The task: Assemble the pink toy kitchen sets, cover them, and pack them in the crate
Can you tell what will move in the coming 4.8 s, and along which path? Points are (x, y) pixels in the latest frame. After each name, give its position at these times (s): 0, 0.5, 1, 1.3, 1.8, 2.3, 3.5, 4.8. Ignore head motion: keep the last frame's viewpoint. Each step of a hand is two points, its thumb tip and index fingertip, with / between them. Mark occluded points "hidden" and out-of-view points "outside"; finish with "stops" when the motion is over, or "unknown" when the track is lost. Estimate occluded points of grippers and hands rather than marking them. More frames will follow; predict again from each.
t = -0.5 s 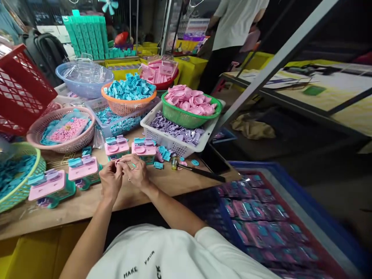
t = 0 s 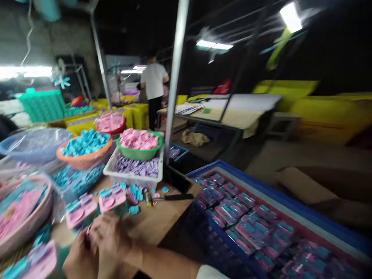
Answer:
pink and teal toy kitchen set: (36, 263) (36, 263) (36, 263) (34, 278) (44, 266) (43, 267) (44, 257) (44, 257)
small pink toy pan: (89, 232) (90, 230) (51, 271) hidden hidden hidden (30, 268) (30, 268)
small pink toy pan: hidden hidden hidden hidden hidden hidden (99, 234) (104, 221)
left hand: (91, 231)/(92, 228) (89, 231)/(90, 227) (49, 269)/(56, 275) outside/(16, 276) outside/(35, 277) outside/(26, 271) (102, 235)/(101, 229) unknown
right hand: (92, 230)/(93, 231) (91, 229)/(91, 234) outside (35, 277)/(39, 274) outside/(40, 278) outside (110, 225)/(110, 226) (112, 219)/(111, 219)

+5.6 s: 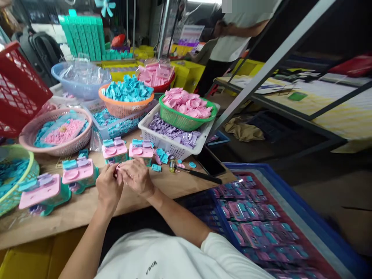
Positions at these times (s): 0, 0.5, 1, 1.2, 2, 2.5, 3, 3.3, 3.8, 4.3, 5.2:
pink and teal toy kitchen set: (44, 195) (44, 195) (44, 195) (44, 195) (39, 207) (45, 202) (34, 203) (41, 202) (46, 201) (46, 206) (48, 198)
small pink toy pan: (119, 169) (97, 188) (73, 209) (63, 218) hidden hidden hidden hidden hidden hidden hidden
right hand: (119, 173)/(117, 174) (102, 177)/(107, 177) (89, 187)/(95, 188) (74, 214)/(75, 208) (32, 209)/(38, 208) (36, 207)/(39, 205) (23, 211)/(33, 207) (33, 208)/(40, 203) (48, 203)/(50, 202) (44, 212)/(50, 208) (98, 199)/(96, 194)

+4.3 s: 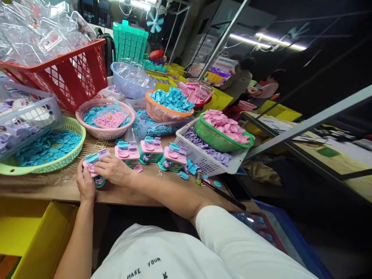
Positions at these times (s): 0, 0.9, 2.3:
pink and teal toy kitchen set: (96, 168) (102, 162) (116, 156)
small pink toy pan: (138, 168) hidden (166, 173)
left hand: (87, 165)/(89, 158) (100, 155)/(92, 153) (176, 174)/(165, 172)
right hand: (97, 172)/(98, 171) (134, 179)/(133, 174) (170, 169)/(170, 170)

